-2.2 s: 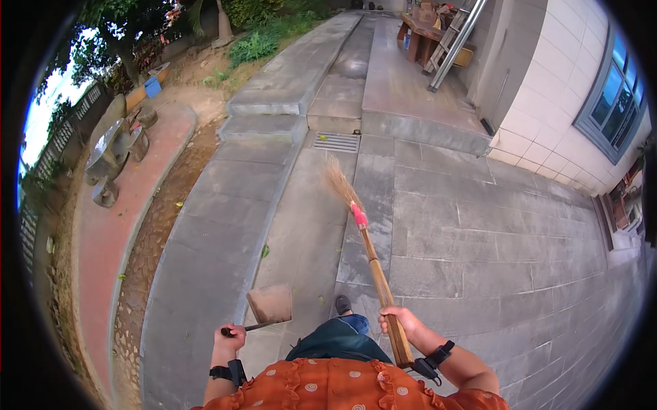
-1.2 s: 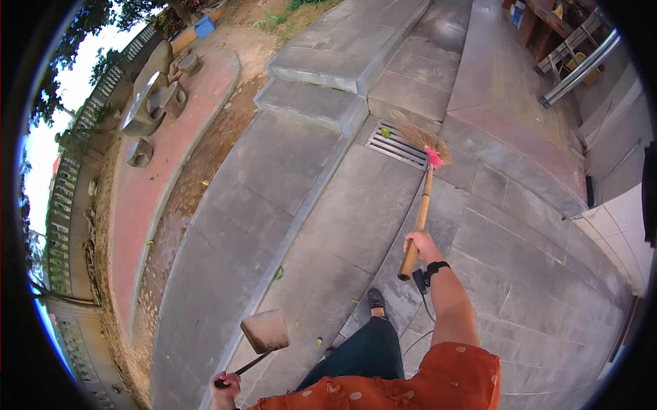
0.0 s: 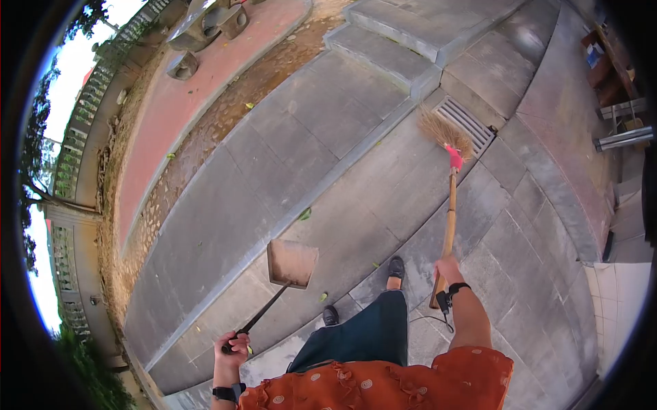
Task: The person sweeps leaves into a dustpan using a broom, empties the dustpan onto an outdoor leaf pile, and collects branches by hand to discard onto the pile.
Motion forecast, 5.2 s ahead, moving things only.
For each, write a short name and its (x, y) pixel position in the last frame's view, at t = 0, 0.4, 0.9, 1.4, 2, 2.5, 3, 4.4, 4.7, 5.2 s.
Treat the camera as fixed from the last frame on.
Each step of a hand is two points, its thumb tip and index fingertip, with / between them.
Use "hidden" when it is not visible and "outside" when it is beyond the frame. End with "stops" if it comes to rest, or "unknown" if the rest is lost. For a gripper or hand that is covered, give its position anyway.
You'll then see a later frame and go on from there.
straw broom with bamboo handle and pink binding: (455, 167) (339, 291) (329, 307) (260, 372) (270, 366) (224, 377) (214, 389) (181, 392) (183, 393) (177, 391)
metal dustpan with long black handle: (293, 263) (238, 319) (214, 356) (208, 378) (192, 367) (180, 371) (176, 385) (162, 390) (162, 389) (164, 382)
bunch of green and yellow leaves: hidden hidden (245, 315) (207, 384) (250, 326) (250, 326) (250, 326) (250, 326) (177, 380) (171, 380)
left hand: (231, 330)/(239, 332) (209, 339)/(209, 342) (192, 376)/(193, 379) (186, 386)/(186, 389) (172, 376)/(172, 378) (168, 379)/(168, 381) (165, 391)/(165, 392) (155, 394)/(155, 394) (156, 392)/(156, 393) (162, 383)/(162, 384)
right hand: (436, 264)/(438, 264) (379, 405)/(387, 401) (340, 393)/(350, 389) outside outside outside outside outside outside outside

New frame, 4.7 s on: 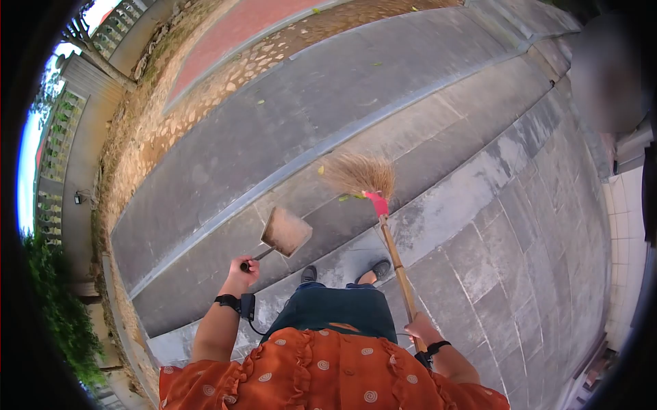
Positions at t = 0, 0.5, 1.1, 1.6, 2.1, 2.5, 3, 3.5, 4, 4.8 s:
straw broom with bamboo handle and pink binding: (382, 211) (367, 207) (288, 272) (281, 268) (225, 297) (213, 299) (190, 312) (172, 316) (156, 329) (147, 334)
metal dustpan with long black handle: (286, 232) (264, 237) (250, 247) (209, 285) (181, 299) (177, 292) (167, 296) (147, 319) (141, 323) (136, 321)
bunch of green and yellow leaves: (351, 195) (314, 210) (247, 245) (224, 274) (194, 292) (192, 286) (187, 287) (163, 310) (153, 318) (152, 316)
left hand: (249, 253)/(248, 256) (249, 246)/(248, 247) (238, 251)/(237, 252) (185, 298)/(185, 300) (170, 302)/(170, 303) (168, 296)/(168, 297) (159, 300)/(159, 301) (138, 326)/(138, 328) (135, 326)/(135, 326) (133, 323)/(133, 324)
right hand: (409, 323)/(415, 320) (364, 327)/(373, 324) (303, 397)/(315, 395) (278, 359)/(285, 356) (246, 395)/(253, 393) (208, 375)/(213, 376) (200, 402)/(207, 402) (186, 377)/(191, 377) (170, 392)/(174, 391) (155, 394)/(161, 395)

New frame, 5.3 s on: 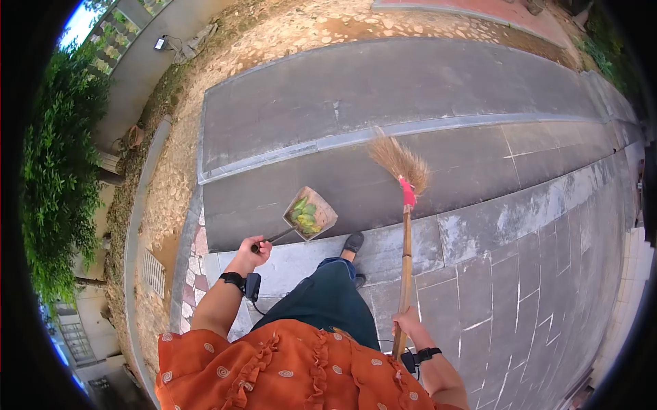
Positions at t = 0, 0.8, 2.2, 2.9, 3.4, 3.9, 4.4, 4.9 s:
straw broom with bamboo handle and pink binding: (409, 202) (260, 218) (244, 242) (175, 261) (240, 378) outside outside outside
metal dustpan with long black handle: (310, 214) (201, 251) (180, 230) (177, 232) (194, 290) (281, 397) outside outside
bunch of green and yellow leaves: (304, 215) (199, 254) (176, 230) (177, 233) (191, 291) (276, 394) outside outside
left hand: (263, 234)/(262, 238) (179, 268)/(179, 270) (162, 235)/(162, 237) (170, 231)/(170, 232) (178, 284)/(178, 283) (270, 389)/(269, 387) outside outside
right hand: (393, 317)/(399, 314) (278, 326)/(288, 322) (221, 332)/(229, 333) (174, 351)/(185, 354) (187, 404)/(195, 405) outside outside outside

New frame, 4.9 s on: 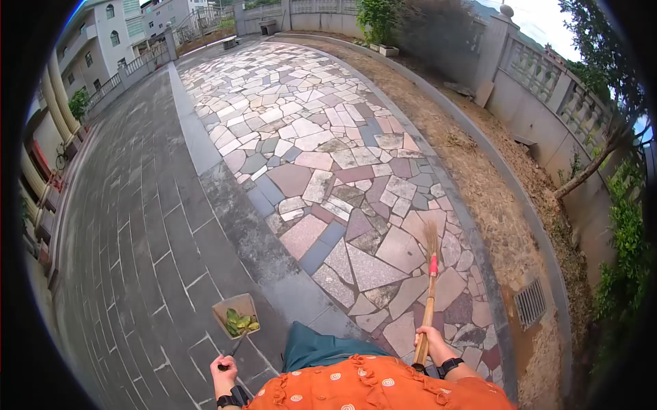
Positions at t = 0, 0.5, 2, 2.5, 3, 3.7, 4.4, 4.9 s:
straw broom with bamboo handle and pink binding: (433, 272) (405, 187) (489, 129) (475, 109) (472, 98) (467, 98) (457, 97) (455, 88)
metal dustpan with long black handle: (237, 317) (283, 198) (407, 95) (429, 80) (450, 83) (459, 92) stops
bunch of green and yellow leaves: (239, 323) (283, 202) (407, 97) (429, 80) (448, 82) (458, 91) (461, 96) (462, 96)
bunch of dry brown leaves and debris: hidden hidden (459, 142) (459, 142) (459, 142) (469, 97) (468, 99) (469, 93)
left hand: (221, 352)/(221, 357) (256, 209)/(253, 212) (391, 81)/(390, 88) (421, 71)/(421, 71) (441, 76)/(440, 75) (457, 87)/(456, 87) (460, 95)/(460, 95) (462, 98)/(461, 98)
right hand: (419, 328)/(419, 329) (390, 248)/(393, 256) (470, 126)/(470, 128) (454, 107)/(454, 108) (448, 89)/(448, 90) (442, 85)/(442, 86) (435, 77)/(434, 79) (433, 65)/(431, 67)

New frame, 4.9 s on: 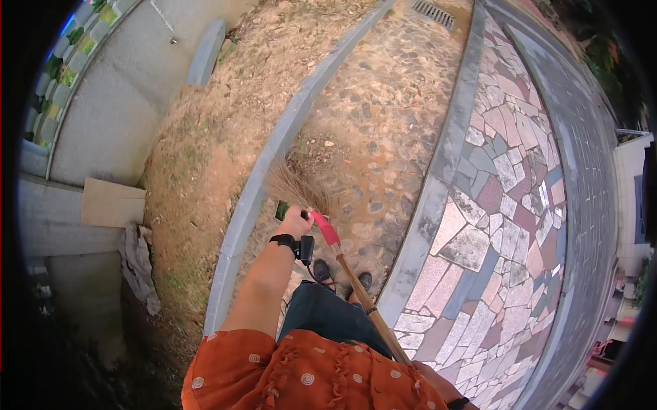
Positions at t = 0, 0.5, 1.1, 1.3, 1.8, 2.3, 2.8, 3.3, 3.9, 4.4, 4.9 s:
straw broom with bamboo handle and pink binding: (332, 238) (383, 162) (352, 235) (356, 243) (360, 165) (331, 236) (363, 196) (325, 244) (364, 260) (311, 301) (312, 258)
metal dustpan with long black handle: (286, 210) (295, 209) (300, 217) (289, 226) (273, 235) (279, 235) (269, 239) (268, 244) (270, 258) (267, 264) (258, 262)
bunch of green and yellow leaves: (282, 210) (288, 211) (280, 224) (277, 228) (270, 240) hidden hidden hidden hidden hidden hidden
bunch of dry brown leaves and debris: (311, 169) (300, 175) (302, 184) (290, 189) (275, 213) (269, 222) (264, 231) (264, 240) (269, 250) (261, 257) (251, 264)
left hand: (300, 204)/(298, 205) (279, 211)/(278, 212) (281, 202)/(280, 204) (266, 212)/(267, 213) (251, 238)/(250, 240) (255, 226)/(255, 226) (243, 252)/(243, 253) (248, 245)/(247, 246) (247, 258)/(246, 259) (245, 247)/(245, 247) (243, 263)/(243, 264)
right hand: (401, 376)/(405, 368) (413, 287)/(421, 276) (429, 361)/(437, 350) (440, 375)/(447, 360) (399, 281)/(407, 271) (445, 348)/(450, 332) (454, 328)/(461, 314) (419, 360)/(425, 344) (404, 378)/(415, 368) outside (356, 377)/(367, 368)

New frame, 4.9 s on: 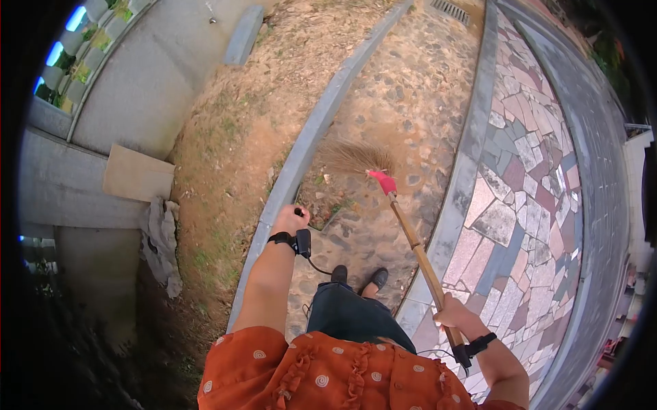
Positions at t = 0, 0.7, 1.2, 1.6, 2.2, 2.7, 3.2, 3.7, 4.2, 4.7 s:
straw broom with bamboo handle and pink binding: (389, 189) (395, 210) (367, 243) (391, 254) (375, 189) (363, 276) (376, 298) (343, 320) (312, 328) (330, 344)
metal dustpan with long black handle: (321, 207) (315, 213) (315, 232) (303, 235) (302, 248) (297, 263) (293, 286) (277, 297) (272, 303) (268, 316)
bunch of dry brown leaves and debris: (323, 200) (316, 210) (308, 223) (302, 232) (302, 248) (294, 261) (293, 285) (276, 295) (271, 302) (267, 315)
left hand: (304, 209)/(305, 210) (289, 222)/(288, 221) (297, 221)/(295, 221) (280, 270)/(278, 273) (279, 271)/(278, 274) (279, 262)/(278, 263) (269, 290)/(268, 291) (255, 310)/(254, 309) (262, 308)/(261, 308) (255, 328)/(254, 329)
right hand: (437, 316)/(446, 306) (466, 354)/(475, 341) (445, 368)/(454, 354) (451, 401)/(462, 387) (416, 309)/(425, 297) (442, 407)/(454, 393) (403, 403)/(417, 391) outside outside outside

